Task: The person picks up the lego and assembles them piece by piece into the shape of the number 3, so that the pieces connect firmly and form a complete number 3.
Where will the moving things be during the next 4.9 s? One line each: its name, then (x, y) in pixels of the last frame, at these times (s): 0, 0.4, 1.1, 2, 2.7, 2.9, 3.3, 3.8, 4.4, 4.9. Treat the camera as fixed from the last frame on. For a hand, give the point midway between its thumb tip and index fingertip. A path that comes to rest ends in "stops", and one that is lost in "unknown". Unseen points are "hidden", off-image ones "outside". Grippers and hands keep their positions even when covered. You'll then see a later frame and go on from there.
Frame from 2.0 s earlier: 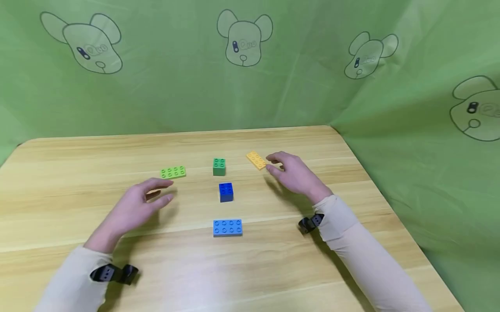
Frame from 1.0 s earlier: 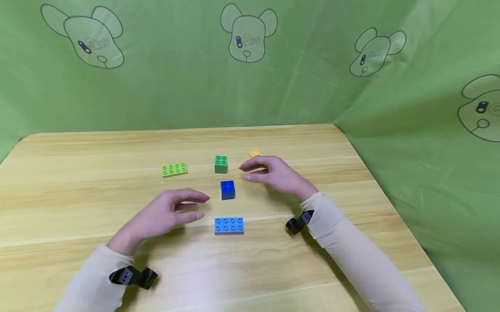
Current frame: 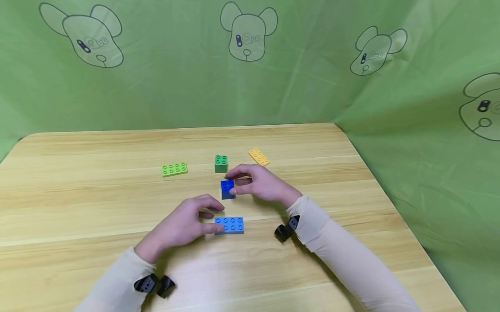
dark blue 2x2 lego brick: (228, 189) (228, 189) (231, 188) (237, 196) (237, 207) (237, 209) (237, 211) stops
right hand: (242, 183) (240, 186) (243, 184) (250, 192) (248, 204) (250, 206) (249, 208) (249, 213) stops

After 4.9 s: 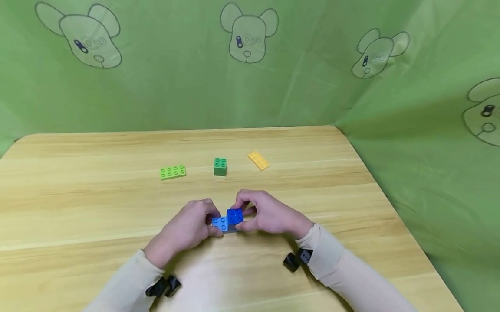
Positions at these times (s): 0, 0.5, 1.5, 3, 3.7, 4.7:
left hand: (235, 225) (235, 225) (233, 215) (189, 169) (186, 173) (190, 177)

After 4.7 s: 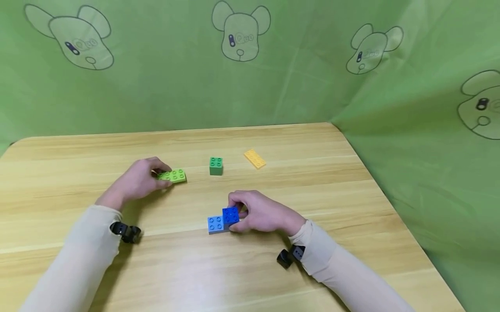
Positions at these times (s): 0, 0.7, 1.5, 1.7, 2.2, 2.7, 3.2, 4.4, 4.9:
lime green 2x4 lego plate: (173, 177) (175, 181) (179, 185) (181, 184) (188, 191) (191, 193) (196, 194) (213, 206) (218, 210)
left hand: (186, 177) (189, 181) (192, 186) (193, 187) (200, 193) (204, 195) (208, 197) (226, 210) (231, 212)

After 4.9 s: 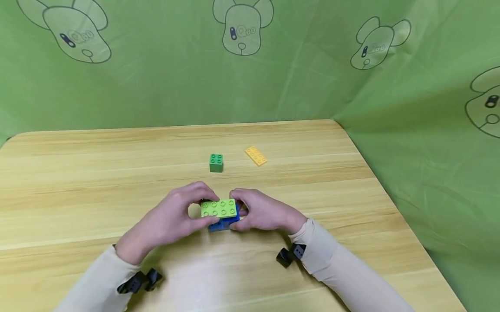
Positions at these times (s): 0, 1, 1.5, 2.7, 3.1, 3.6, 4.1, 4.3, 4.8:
left hand: (231, 211) (237, 214) (237, 214) (237, 214) (237, 214) (233, 201) (219, 164) (220, 158) (225, 158)

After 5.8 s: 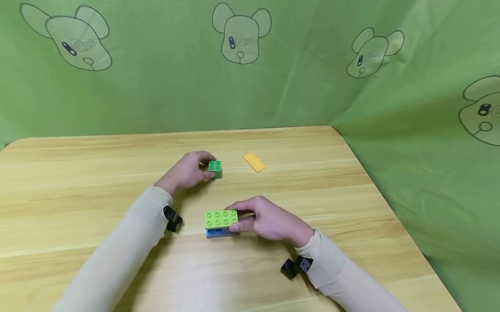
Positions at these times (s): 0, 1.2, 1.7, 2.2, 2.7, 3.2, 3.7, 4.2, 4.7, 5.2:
green 2x2 lego brick: (215, 169) (216, 170) (216, 172) (220, 180) (222, 182) (220, 183) (222, 189) (228, 198) (231, 205) (230, 210)
left hand: (228, 168) (230, 171) (230, 172) (234, 180) (235, 182) (235, 184) (237, 190) (242, 198) (245, 207) (245, 211)

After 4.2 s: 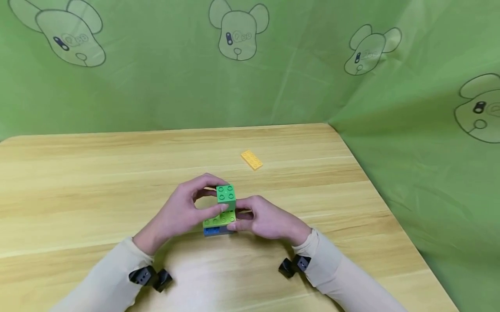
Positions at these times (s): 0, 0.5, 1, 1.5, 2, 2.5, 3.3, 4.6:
green 2x2 lego brick: (226, 197) (229, 204) (228, 208) stops
left hand: (240, 196) (243, 205) (243, 210) (244, 212) (243, 213) (243, 213) (236, 203) (244, 169)

